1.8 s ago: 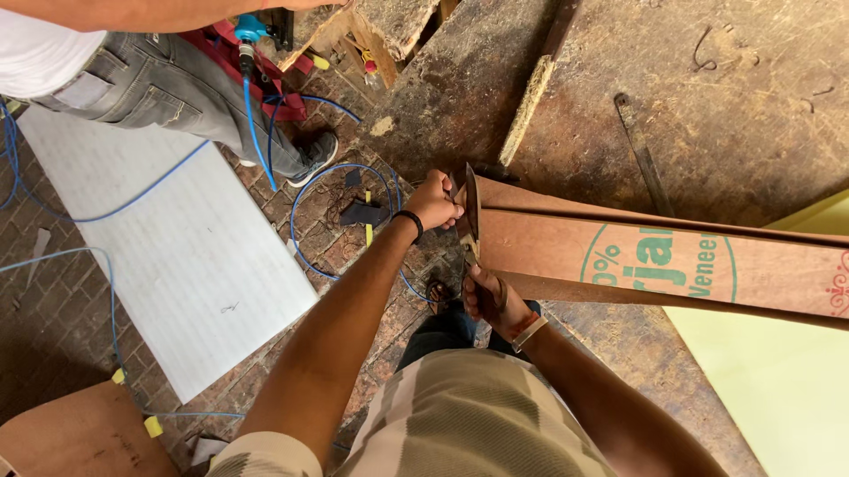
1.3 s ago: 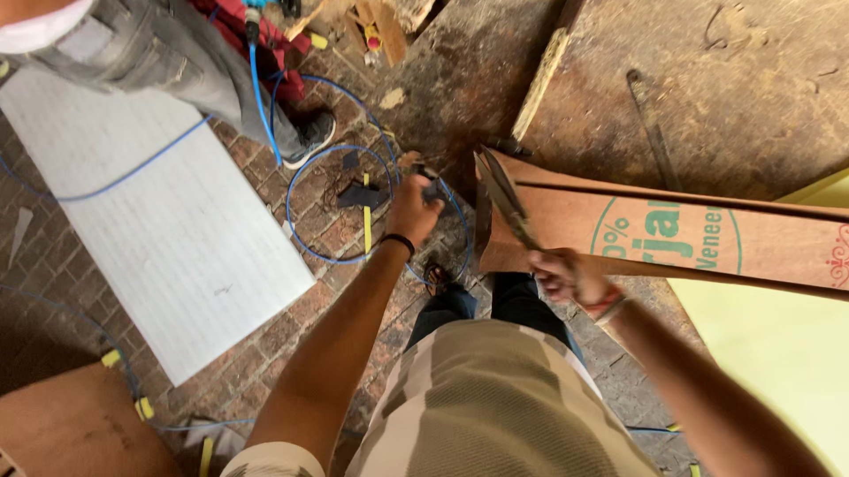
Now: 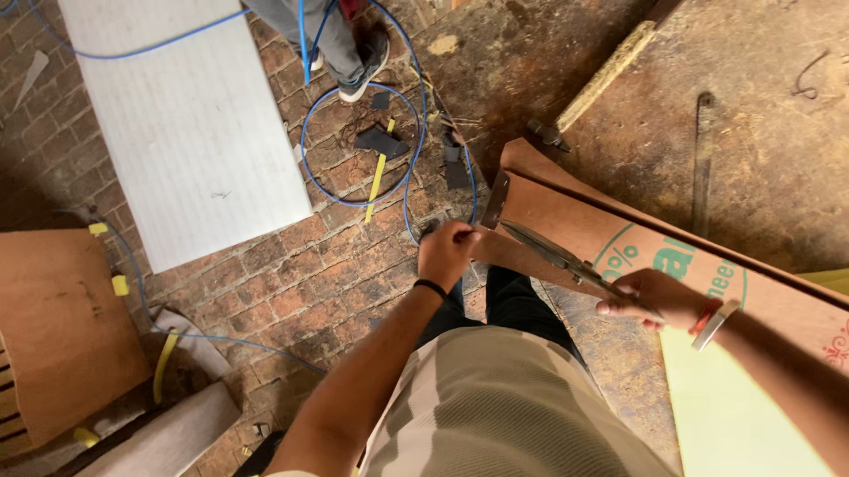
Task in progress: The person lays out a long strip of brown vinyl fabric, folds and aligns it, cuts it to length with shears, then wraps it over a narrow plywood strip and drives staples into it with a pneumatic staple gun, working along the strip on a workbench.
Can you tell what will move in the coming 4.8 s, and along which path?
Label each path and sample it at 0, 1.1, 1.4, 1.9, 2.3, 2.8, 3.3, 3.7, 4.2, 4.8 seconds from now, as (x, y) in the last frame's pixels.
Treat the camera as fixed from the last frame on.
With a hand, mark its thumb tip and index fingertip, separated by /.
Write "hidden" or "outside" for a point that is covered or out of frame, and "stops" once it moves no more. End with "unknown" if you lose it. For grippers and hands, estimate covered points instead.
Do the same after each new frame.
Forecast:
plywood strip wrapped in brown vinyl: (677, 272) (684, 303) (688, 325) (742, 362) (721, 328) (686, 332) (613, 340) (634, 329) (643, 324) (632, 329)
large metal shears: (584, 272) (461, 307) (493, 315) (632, 432) outside outside outside outside outside outside
left hand: (477, 238)/(469, 235) (473, 250)/(471, 251) (465, 227)/(460, 208) (593, 314)/(614, 298) (698, 337)/(740, 318) (620, 323)/(696, 307) (602, 350)/(645, 339) (697, 453)/(691, 441) (737, 443)/(721, 434) (701, 439)/(688, 432)
right hand: (603, 310)/(614, 315) (441, 330)/(438, 354) (475, 338)/(466, 360) (591, 435)/(566, 448) outside outside outside outside outside outside

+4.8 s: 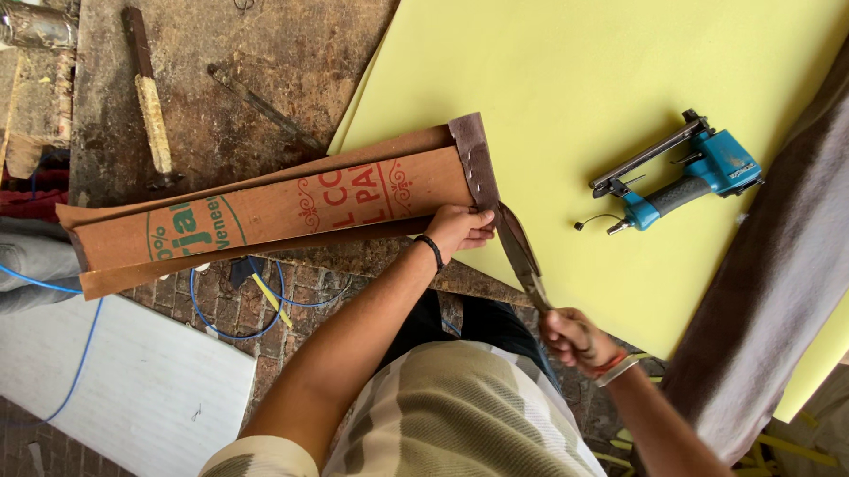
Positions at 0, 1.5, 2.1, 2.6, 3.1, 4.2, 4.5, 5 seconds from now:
plywood strip wrapped in brown vinyl: (285, 212) (259, 248) (334, 256) (333, 259) (343, 264) (268, 239) (265, 234) (245, 213)
large metal shears: (533, 278) (447, 302) (390, 286) (387, 284) (395, 288) (467, 233) (455, 209) (465, 55)
left hand: (491, 215)/(490, 219) (465, 199)/(451, 191) (466, 203)/(451, 201) (467, 200)/(455, 199) (467, 205)/(455, 208) (455, 201)/(447, 196) (447, 185)/(437, 180) (291, 254)/(290, 253)
right hand: (552, 313)/(561, 338) (451, 329)/(442, 352) (375, 275)/(365, 296) (372, 270)/(359, 287) (382, 280)/(372, 302) (488, 268)/(498, 296) (468, 248)/(484, 268) (473, 88)/(478, 97)

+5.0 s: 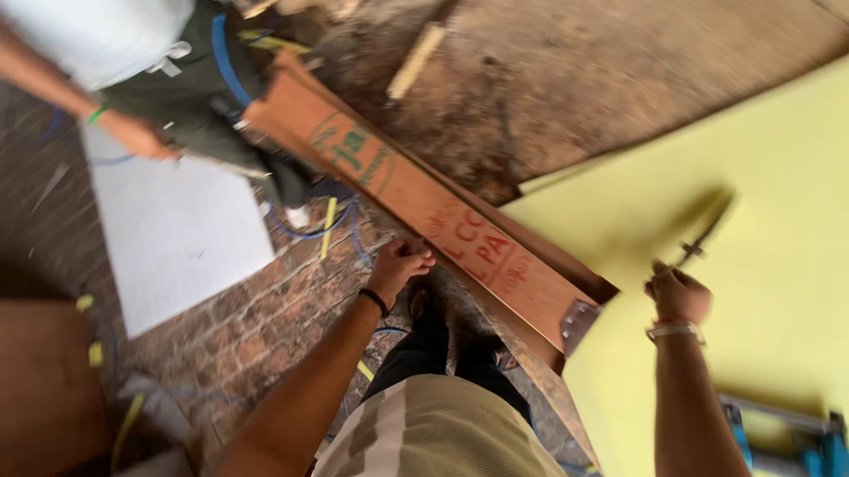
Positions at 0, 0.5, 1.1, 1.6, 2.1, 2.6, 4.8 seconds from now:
plywood strip wrapped in brown vinyl: (424, 205) (424, 205) (424, 205) (425, 202) (425, 193) (491, 153) (410, 167)
large metal shears: (694, 248) (657, 245) (657, 245) (657, 245) (657, 245) (657, 245) hidden
hammer with wrapped handle: (422, 53) (422, 53) (422, 53) (422, 53) (422, 53) (437, 51) outside
left hand: (422, 253)/(421, 251) (351, 290)/(343, 287) (325, 300)/(330, 301) (313, 281)/(308, 270) (325, 218)/(327, 216) (417, 119)/(410, 109) (258, 126)/(267, 125)
right hand: (658, 260)/(655, 269) (508, 267)/(517, 258) (486, 326)/(494, 316) (451, 247)/(460, 225) (422, 235)/(433, 181) (506, 186)/(492, 144) (422, 197)/(457, 138)

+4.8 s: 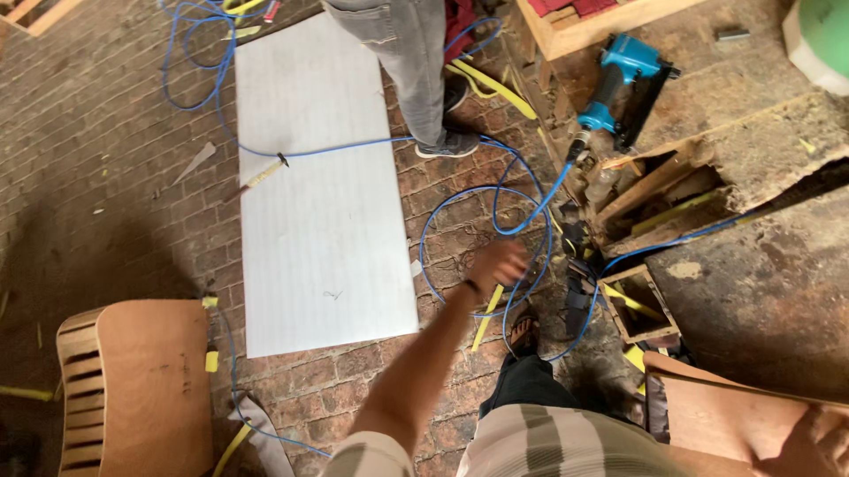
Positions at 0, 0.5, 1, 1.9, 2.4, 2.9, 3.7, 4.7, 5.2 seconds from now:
plywood strip wrapped in brown vinyl: (749, 424) outside outside outside outside outside outside outside outside
blue pneumatic staple gun with air hose: (624, 87) (624, 87) (624, 87) (624, 87) (624, 87) (624, 87) (631, 101) (705, 384) (702, 383)
left hand: (516, 265)/(522, 261) (679, 367)/(666, 359) (692, 318)/(713, 299) (698, 326)/(707, 320) (675, 331)/(695, 317) (701, 323)/(712, 306) (697, 340)/(715, 315) (679, 327)/(698, 302) (674, 329)/(691, 307)
right hand: (732, 445)/(825, 398) (746, 430)/(832, 395) (742, 351)/(792, 322) (726, 334)/(739, 314) (687, 337)/(692, 338) (701, 329)/(698, 329) (591, 110)/(633, 104) (670, 386)/(681, 362) (671, 383)/(678, 364)

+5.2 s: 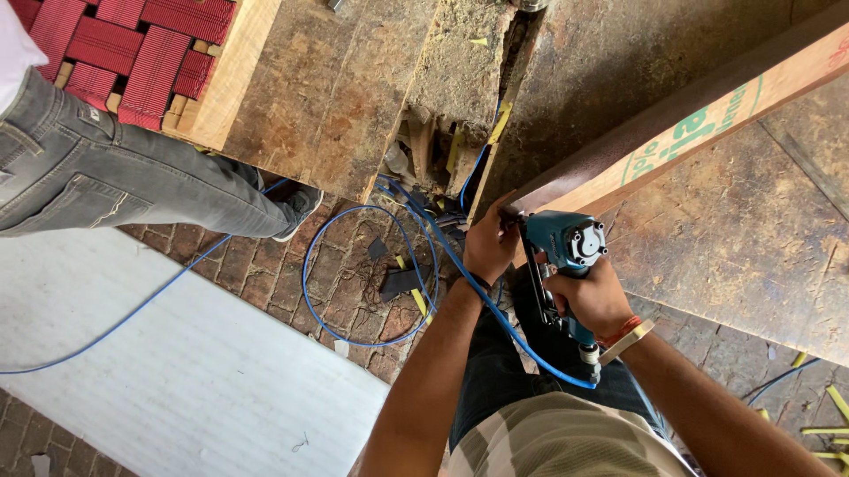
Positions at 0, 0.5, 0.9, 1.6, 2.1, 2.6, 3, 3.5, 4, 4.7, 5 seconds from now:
plywood strip wrapped in brown vinyl: (690, 122) (690, 127) (692, 124) (690, 114) (724, 109) (683, 88) (663, 93) (694, 96) (693, 110) (700, 152) (713, 151)
blue pneumatic staple gun with air hose: (564, 265) (569, 262) (571, 258) (360, 77) (381, 93) stops
left hand: (517, 224)/(511, 197) (521, 225)/(512, 191) (521, 226)/(511, 199) (525, 216)/(518, 200) (524, 211)/(512, 199) (496, 234)/(496, 229) (523, 218)/(510, 209) (535, 211)/(531, 203) (539, 219)/(536, 215) (549, 249)/(511, 196) (546, 243)/(511, 196)
right hand: (548, 283)/(539, 262) (551, 282)/(543, 260) (553, 277)/(546, 264) (347, 49)/(349, 53) (581, 222)/(572, 192) (547, 192)/(546, 185) (552, 184)/(553, 185) (563, 219)/(535, 204) (550, 219)/(541, 210) (526, 234)/(529, 230) (519, 218)/(521, 217)

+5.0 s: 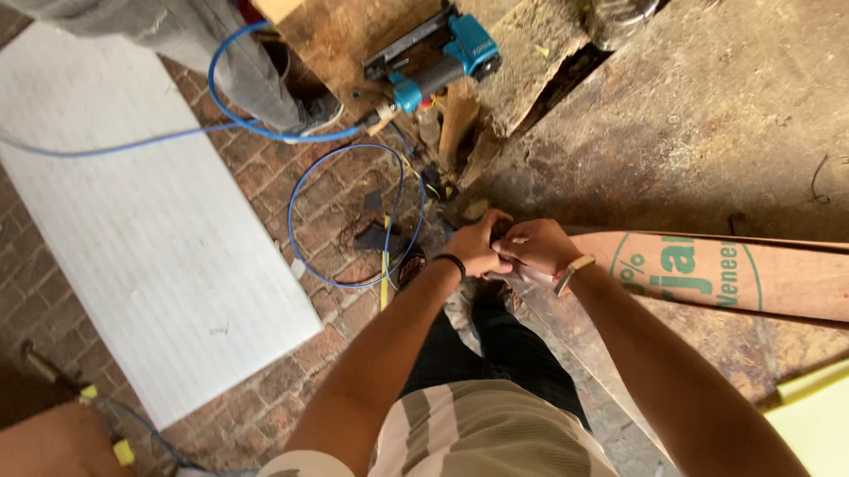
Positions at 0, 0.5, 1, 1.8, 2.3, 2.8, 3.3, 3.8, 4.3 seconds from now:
plywood strip wrapped in brown vinyl: (696, 272) (666, 299) (773, 315) (702, 319) (695, 317) (701, 304) (701, 304) (754, 294) (612, 232)
blue pneumatic staple gun with air hose: (434, 62) (436, 67) (636, 287) (500, 343) (492, 338) (514, 364) (759, 433) (795, 441) (835, 447)
left hand: (512, 271)/(506, 218) (533, 271)/(537, 245) (514, 285)/(509, 261) (510, 285)/(506, 256) (512, 282)/(510, 251) (460, 270)/(470, 252) (374, 259)/(377, 251) (657, 327)/(718, 263) (531, 285)/(572, 230)
right hand: (502, 239)/(505, 240) (430, 67)/(446, 86) (618, 278)/(617, 275) (478, 340)/(471, 344) (467, 343)/(462, 356) (495, 365)/(494, 363) (694, 415)/(768, 426) (712, 403)/(782, 410) (803, 309)/outside

